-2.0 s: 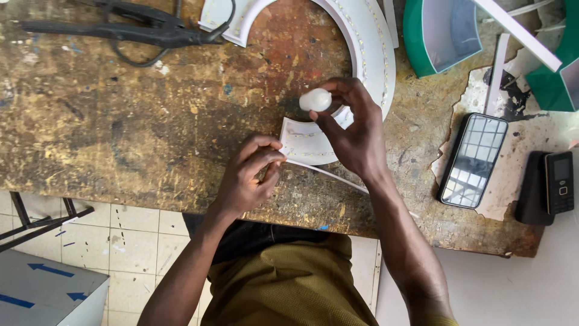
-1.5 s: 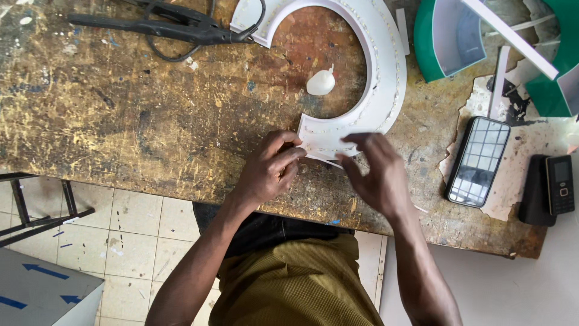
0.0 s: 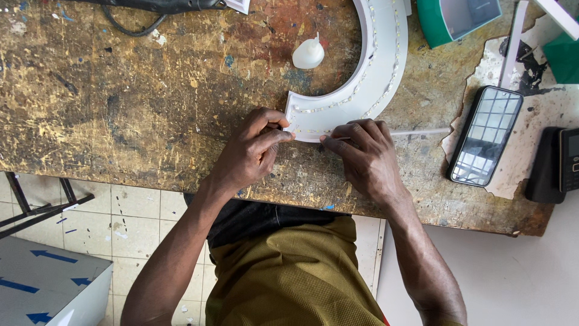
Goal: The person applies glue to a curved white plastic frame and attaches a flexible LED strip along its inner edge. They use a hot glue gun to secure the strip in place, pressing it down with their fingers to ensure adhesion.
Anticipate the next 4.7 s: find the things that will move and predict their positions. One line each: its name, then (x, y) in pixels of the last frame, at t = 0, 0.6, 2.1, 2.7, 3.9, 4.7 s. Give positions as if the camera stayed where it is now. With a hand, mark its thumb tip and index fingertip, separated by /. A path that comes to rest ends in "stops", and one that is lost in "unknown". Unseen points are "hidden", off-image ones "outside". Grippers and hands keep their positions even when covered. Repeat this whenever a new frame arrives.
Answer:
white C-shaped plastic frame with LEDs: (380, 63) (380, 63) (381, 68) (364, 73) (358, 74) (355, 73)
thin flexible white plastic strip: (371, 135) (369, 138) (370, 135) (330, 154) (327, 152) (324, 153)
left hand: (278, 136)/(287, 143) (277, 137)/(287, 144) (279, 136)/(286, 144) (239, 133)/(255, 136) (244, 140)/(256, 138) (251, 138)/(253, 140)
right hand: (347, 144)/(323, 144) (350, 144)/(323, 144) (346, 138)/(325, 145) (296, 149)/(285, 155) (297, 147)/(286, 151) (297, 148)/(283, 150)

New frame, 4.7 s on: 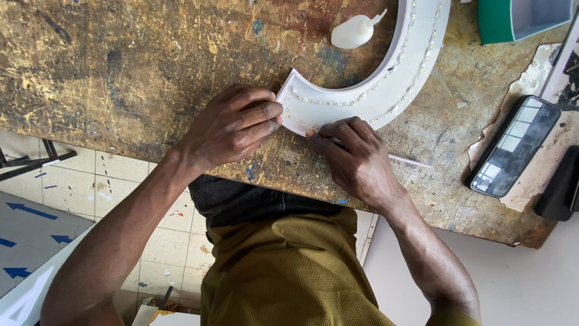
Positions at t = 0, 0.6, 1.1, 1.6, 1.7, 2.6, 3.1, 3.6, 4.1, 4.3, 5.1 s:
small white glue bottle: (353, 32) (353, 32) (353, 32) (353, 32) (353, 32) (353, 32) (353, 32) (353, 32) (370, 85) (365, 95) (344, 104)
white C-shaped plastic frame with LEDs: (407, 63) (409, 65) (409, 66) (408, 67) (407, 67) (408, 66) (410, 64) (429, 34) (421, 30) (421, 35) (414, 48)
thin flexible white plastic strip: (355, 148) (354, 147) (353, 148) (353, 148) (352, 148) (353, 146) (344, 143) (350, 147) (351, 147) (353, 145) (329, 141)
left hand: (273, 121)/(276, 124) (275, 123)/(274, 129) (269, 139)/(287, 132) (273, 153)/(294, 134) (271, 154)/(292, 133) (305, 174)/(322, 136) (307, 174)/(321, 138) (307, 169)/(317, 141) (318, 165)/(318, 137) (319, 160)/(320, 135) (308, 144)/(316, 132)
right hand: (325, 139)/(311, 140) (327, 137)/(312, 141) (323, 139)/(311, 144) (323, 140)/(312, 145) (323, 140)/(313, 145) (325, 139)/(318, 113) (325, 141)/(325, 107) (344, 74)/(374, 8) (364, 98)/(379, 68) (356, 103)/(364, 79) (335, 103)/(337, 87)

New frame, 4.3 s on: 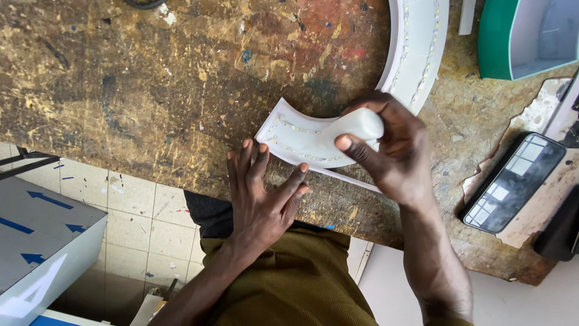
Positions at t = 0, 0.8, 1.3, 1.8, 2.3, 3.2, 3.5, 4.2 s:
small white glue bottle: (351, 129) (330, 134) (327, 134) (335, 135) (361, 105) (320, 84) stops
white C-shaped plastic frame with LEDs: (412, 72) (408, 81) (408, 84) (408, 85) (412, 70) (397, 105) (392, 112) (392, 113)
thin flexible white plastic strip: (339, 177) (315, 171) (315, 172) (316, 173) (341, 179) (319, 188) (306, 174) (343, 178)
left hand: (305, 188)/(305, 167) (295, 171)/(302, 162) (300, 172)/(302, 166) (298, 172)/(303, 165) (291, 174)/(304, 164) (287, 169)/(281, 151) (253, 153)/(267, 145) (250, 142)/(268, 148)
right hand: (337, 143)/(347, 117) (316, 141)/(321, 123) (311, 143)/(319, 124) (317, 143)/(325, 123) (357, 116)/(379, 92) (309, 199)/(313, 169) (319, 184)/(309, 178) (328, 176)/(309, 175)

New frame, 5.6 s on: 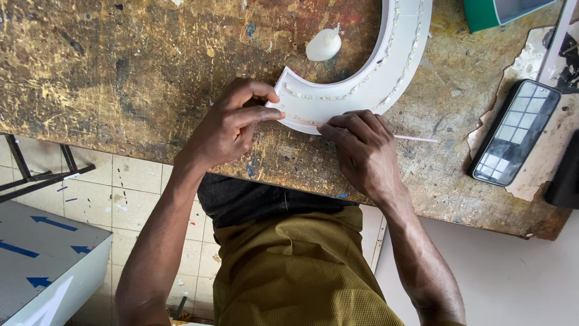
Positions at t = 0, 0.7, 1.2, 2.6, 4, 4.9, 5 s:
left hand: (256, 116)/(278, 120) (261, 109)/(275, 118) (260, 110)/(275, 120) (264, 116)/(274, 120) (298, 137)/(307, 136) (296, 137)/(303, 139) (295, 137)/(303, 139)
right hand: (342, 132)/(320, 132) (339, 135)/(321, 138) (338, 136)/(321, 139) (333, 136)/(319, 141) (333, 134)/(321, 139) (368, 123)/(351, 129) (367, 121)/(351, 127)

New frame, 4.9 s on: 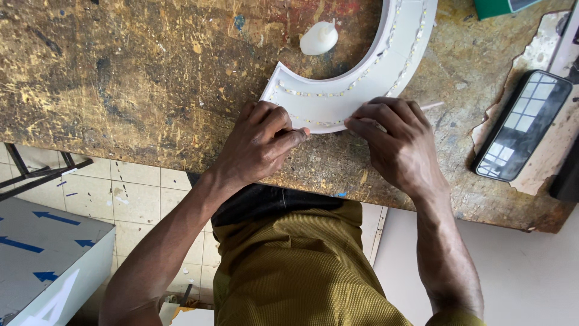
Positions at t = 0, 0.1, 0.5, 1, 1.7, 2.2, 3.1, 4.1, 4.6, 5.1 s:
left hand: (292, 138)/(299, 139) (291, 137)/(299, 140) (289, 137)/(298, 141) (288, 136)/(300, 140) (266, 130)/(290, 121) (263, 125)/(277, 114) (270, 125)/(277, 130) (270, 124)/(274, 131) (268, 130)/(277, 134) (271, 129)/(281, 128)
right hand: (367, 123)/(350, 129) (366, 120)/(349, 127) (364, 113)/(347, 124) (352, 123)/(337, 131) (353, 127)/(331, 131) (352, 128)/(332, 132) (356, 125)/(331, 129) (347, 131)/(330, 132) (351, 127)/(331, 132) (353, 125)/(329, 131)

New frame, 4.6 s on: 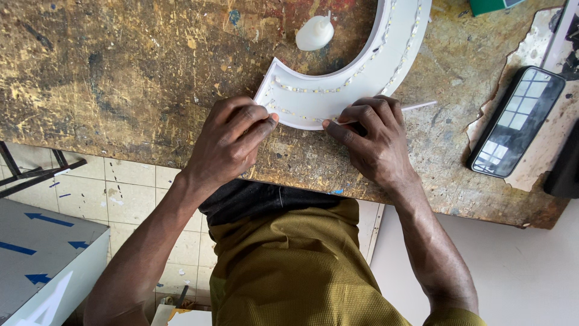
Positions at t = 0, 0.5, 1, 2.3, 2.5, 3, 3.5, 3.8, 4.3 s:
small white glue bottle: (314, 33) (314, 33) (314, 33) (314, 33) (314, 33) (345, 28) (378, 80) (365, 84) (362, 88)
white C-shaped plastic frame with LEDs: (390, 52) (390, 53) (391, 53) (391, 51) (395, 46) (414, 8) (404, 17) (403, 20) (402, 22)
left hand: (264, 124)/(273, 129) (267, 123)/(277, 123) (271, 136)/(281, 132) (312, 170)/(322, 127) (312, 170)/(322, 126) (317, 164)/(323, 130) (322, 161)/(321, 128) (322, 156)/(320, 128) (312, 134)/(319, 121)
right hand: (348, 122)/(328, 126) (350, 119)/(325, 125) (346, 120)/(328, 128) (343, 124)/(330, 123) (336, 121)/(336, 99) (332, 49)/outside (367, 88)/(376, 66) (354, 87)/(362, 68) (349, 90)/(357, 66)

